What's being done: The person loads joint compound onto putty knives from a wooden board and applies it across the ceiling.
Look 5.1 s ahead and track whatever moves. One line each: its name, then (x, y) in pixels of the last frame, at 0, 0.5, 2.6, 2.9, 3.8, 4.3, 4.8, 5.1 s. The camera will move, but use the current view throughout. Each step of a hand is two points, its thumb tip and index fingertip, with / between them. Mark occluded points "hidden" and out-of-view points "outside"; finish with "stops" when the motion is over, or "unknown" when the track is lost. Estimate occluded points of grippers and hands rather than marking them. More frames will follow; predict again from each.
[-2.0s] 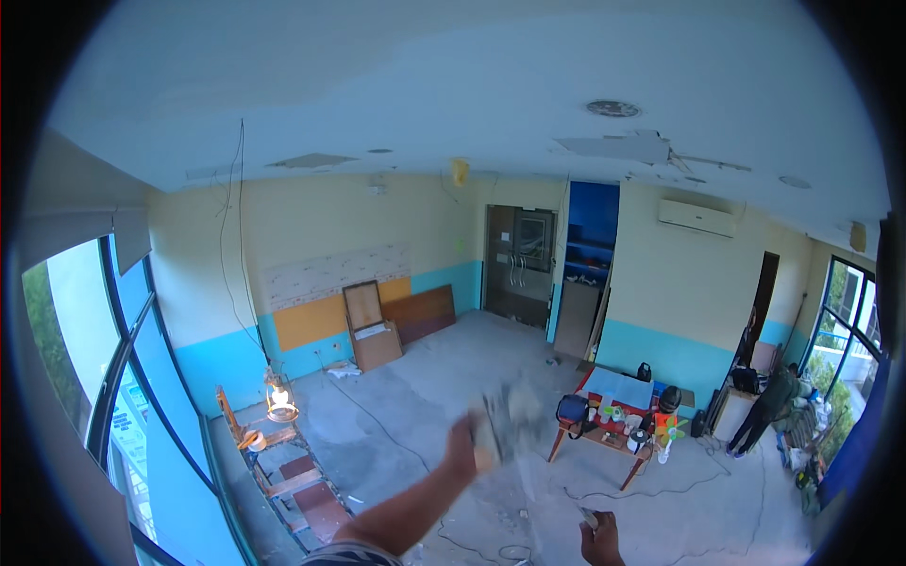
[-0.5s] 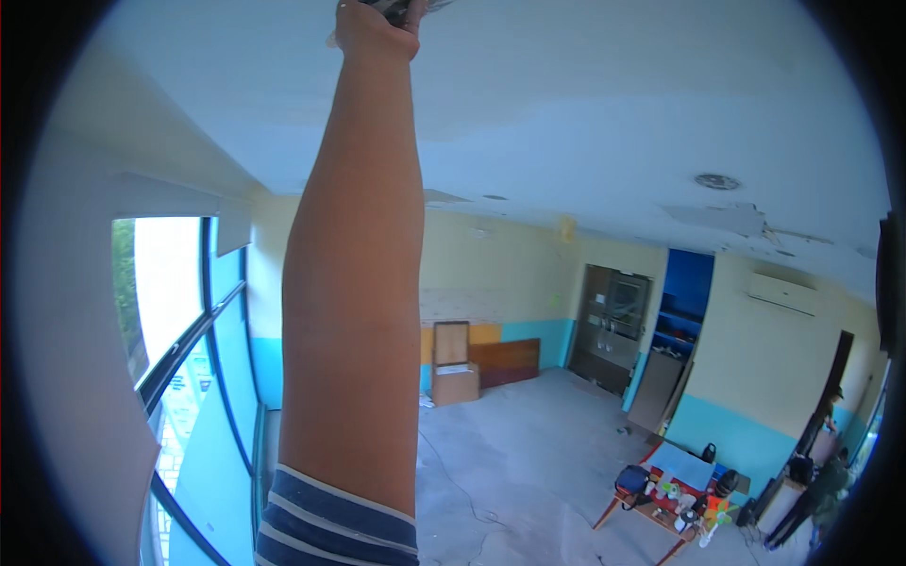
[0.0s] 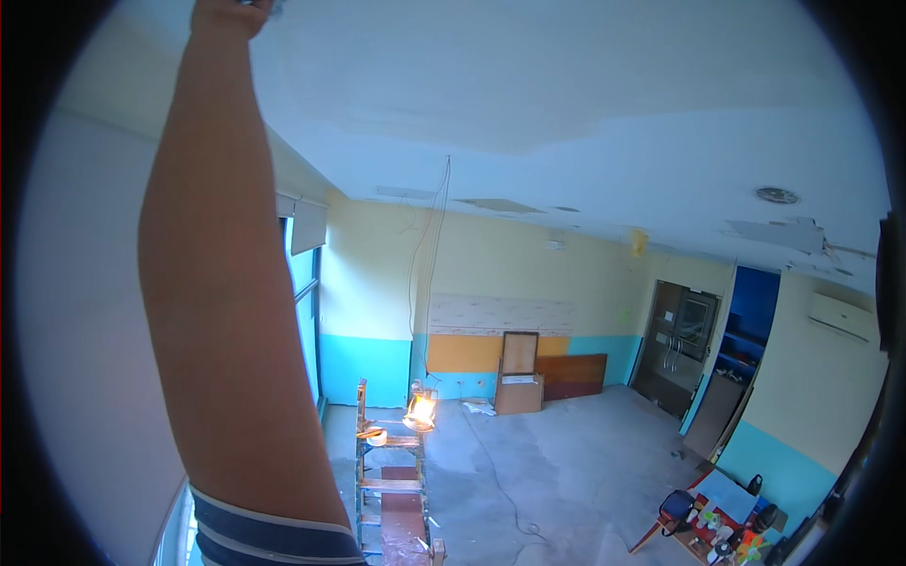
wide putty knife with wooden grip: (262, 4) (224, 57) (636, 496) (688, 219) (597, 38) outside outside (224, 19)
narrower putty knife with wooden grip: hidden hidden (665, 561) outside hidden hidden hidden hidden
left hand: outside (218, 62)/(205, 55) (620, 470)/(635, 475) (658, 228)/(667, 215) (559, 30)/(576, 29) outside outside (244, 30)/(221, 21)
right hand: outside outside outside/(656, 556) outside unknown

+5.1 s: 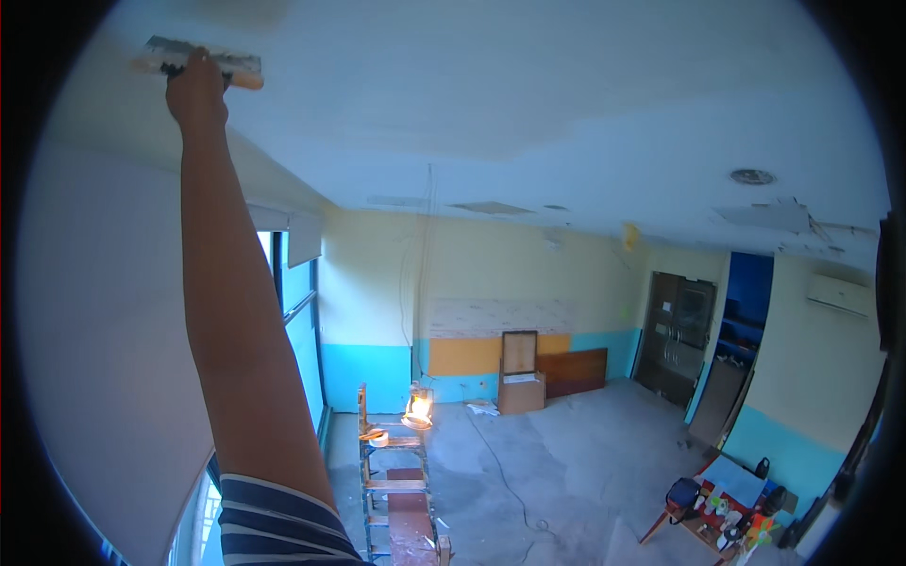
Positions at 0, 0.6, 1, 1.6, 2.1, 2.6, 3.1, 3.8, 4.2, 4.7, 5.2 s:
wide putty knife with wooden grip: (202, 62) (573, 423) outside outside outside outside (706, 409) (651, 85) (604, 37) outside outside
narrower putty knife with wooden grip: hidden (619, 564) outside outside hidden outside hidden hidden hidden hidden hidden
left hand: (221, 72)/(200, 64) (551, 449)/(554, 435) outside/(641, 564) outside outside outside (672, 403)/(689, 395) (624, 82)/(627, 78) (563, 30)/(574, 35) outside outside
right hand: outside (646, 563)/(634, 557) outside unknown

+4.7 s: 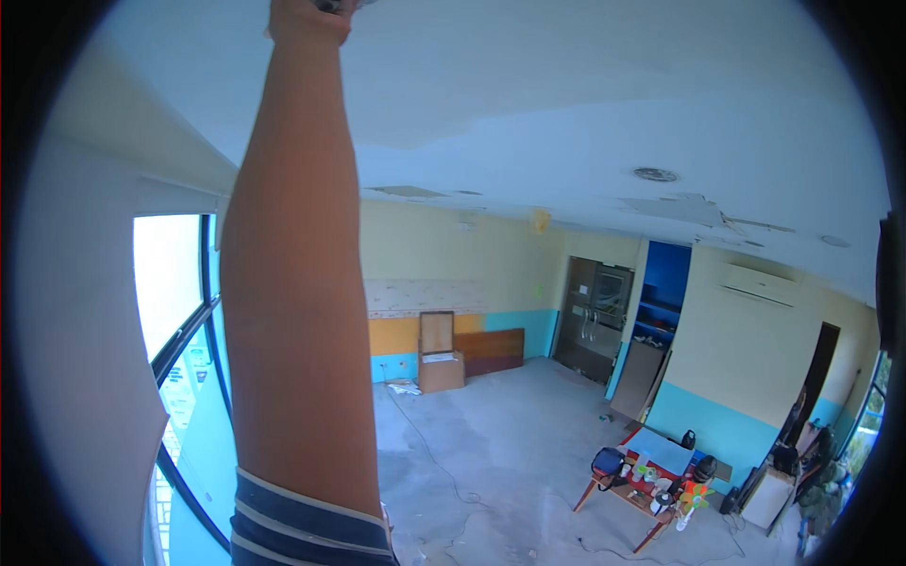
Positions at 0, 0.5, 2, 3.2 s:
wide putty knife with wooden grip: (344, 4) outside (578, 522) (621, 171)
narrower putty knife with wooden grip: hidden hidden (628, 546) outside
left hand: outside outside (561, 535)/(573, 518) (589, 174)/(592, 163)
right hand: outside outside (652, 551)/(641, 541) outside

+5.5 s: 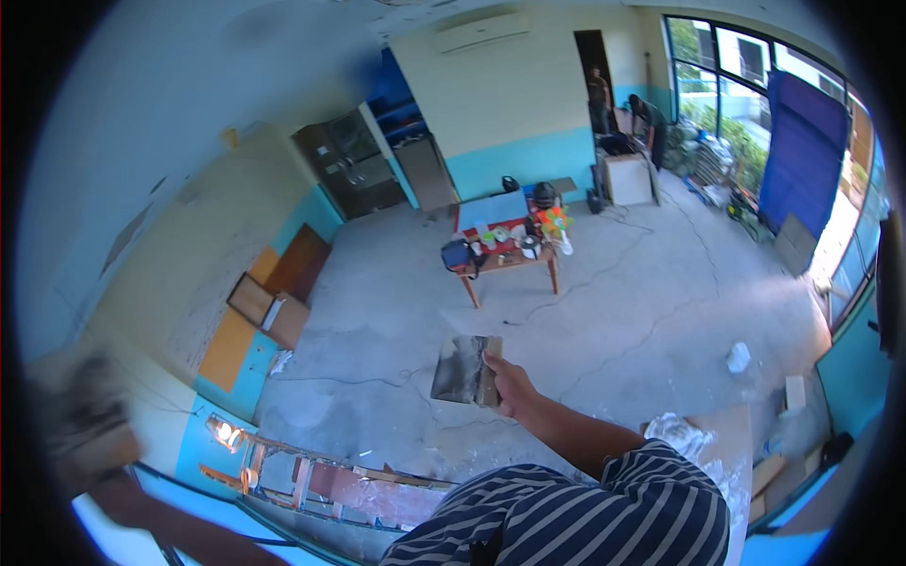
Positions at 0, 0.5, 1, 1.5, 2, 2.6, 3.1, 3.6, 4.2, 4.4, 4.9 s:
wide putty knife with wooden grip: hidden (517, 398) (475, 389) (471, 384) (467, 354) (598, 448) (674, 473) (723, 469) (712, 515) (709, 511) (711, 466)
narrower putty knife with wooden grip: (467, 371) (558, 376) (566, 376) (468, 412) (541, 411) (661, 470) (669, 558) (695, 524) (692, 534) (694, 536) (713, 505)
right hand: (487, 354)/(480, 362) (569, 372)/(558, 375) (593, 383)/(585, 373) (483, 434)/(480, 418) (562, 407)/(555, 409) (680, 478)/(671, 463) (681, 565)/(676, 564) (705, 529)/(699, 533) (706, 530)/(699, 529) (708, 533)/(701, 526) (730, 500)/(726, 486)

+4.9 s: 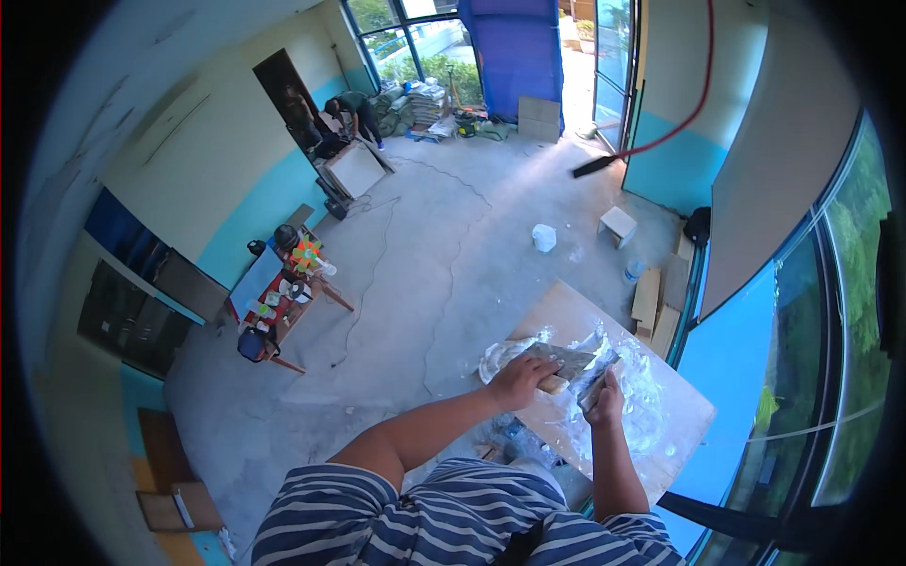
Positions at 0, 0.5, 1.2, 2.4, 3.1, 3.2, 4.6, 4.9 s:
wide putty knife with wooden grip: (558, 365) (544, 363) (429, 401) (318, 455) (342, 471) (340, 469) (316, 492) (323, 486)
narrower putty knife with wooden grip: (599, 383) (597, 372) (493, 360) (351, 434) (382, 392) (381, 392) (307, 404) (306, 403)
left hand: (537, 384)/(555, 366) (519, 382)/(537, 364) (424, 432)/(420, 406) (292, 440)/(311, 434) (324, 477)/(327, 469) (323, 477)/(326, 468) (298, 510)/(297, 488) (302, 503)/(305, 484)
right hand: (610, 368)/(596, 361) (615, 365)/(599, 351) (507, 357)/(483, 353) (353, 412)/(349, 425) (392, 370)/(380, 381) (389, 370)/(377, 380) (314, 384)/(304, 392) (319, 388)/(308, 383)

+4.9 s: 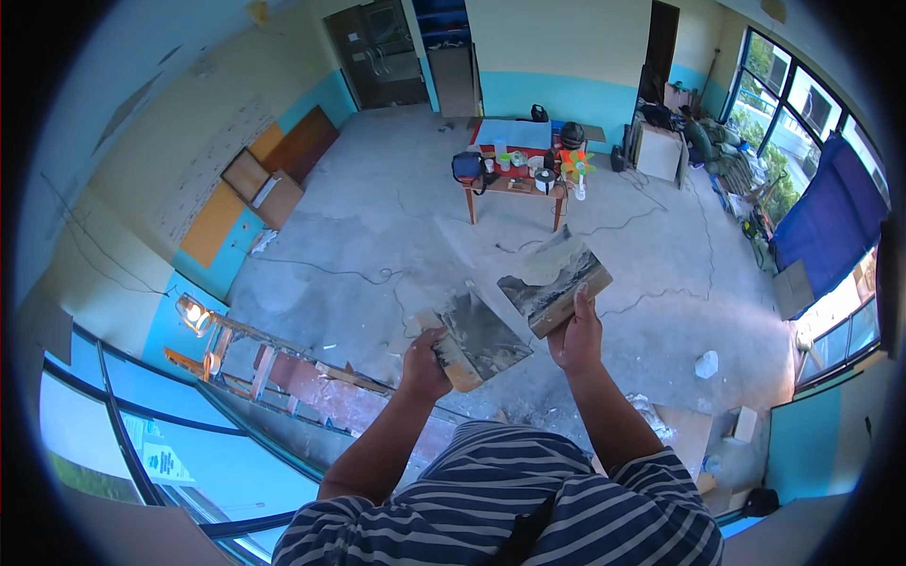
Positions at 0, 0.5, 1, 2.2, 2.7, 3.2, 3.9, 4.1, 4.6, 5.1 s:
wide putty knife with wooden grip: (474, 340) (441, 281) (457, 263) (476, 291) (473, 301) (469, 288) (476, 258) (458, 237) hidden hidden
narrower putty knife with wooden grip: (555, 282) (557, 301) (569, 302) (556, 310) (555, 311) (551, 322) (546, 316) (553, 319) (619, 327) (640, 333)
left hand: (441, 330)/(459, 320) (432, 306)/(433, 285) (442, 286)/(446, 270) (458, 299)/(466, 282) (448, 287)/(466, 280) (446, 273)/(460, 266) (436, 248)/(460, 238) (426, 242)/(443, 222) unknown
right hand: (586, 288)/(571, 270) (584, 290)/(565, 287) (595, 294)/(577, 292) (579, 307)/(570, 298) (580, 312)/(566, 298) (567, 329)/(563, 313) (576, 315)/(553, 305) (581, 314)/(552, 299) (650, 335)/(630, 309) (670, 338)/(652, 311)

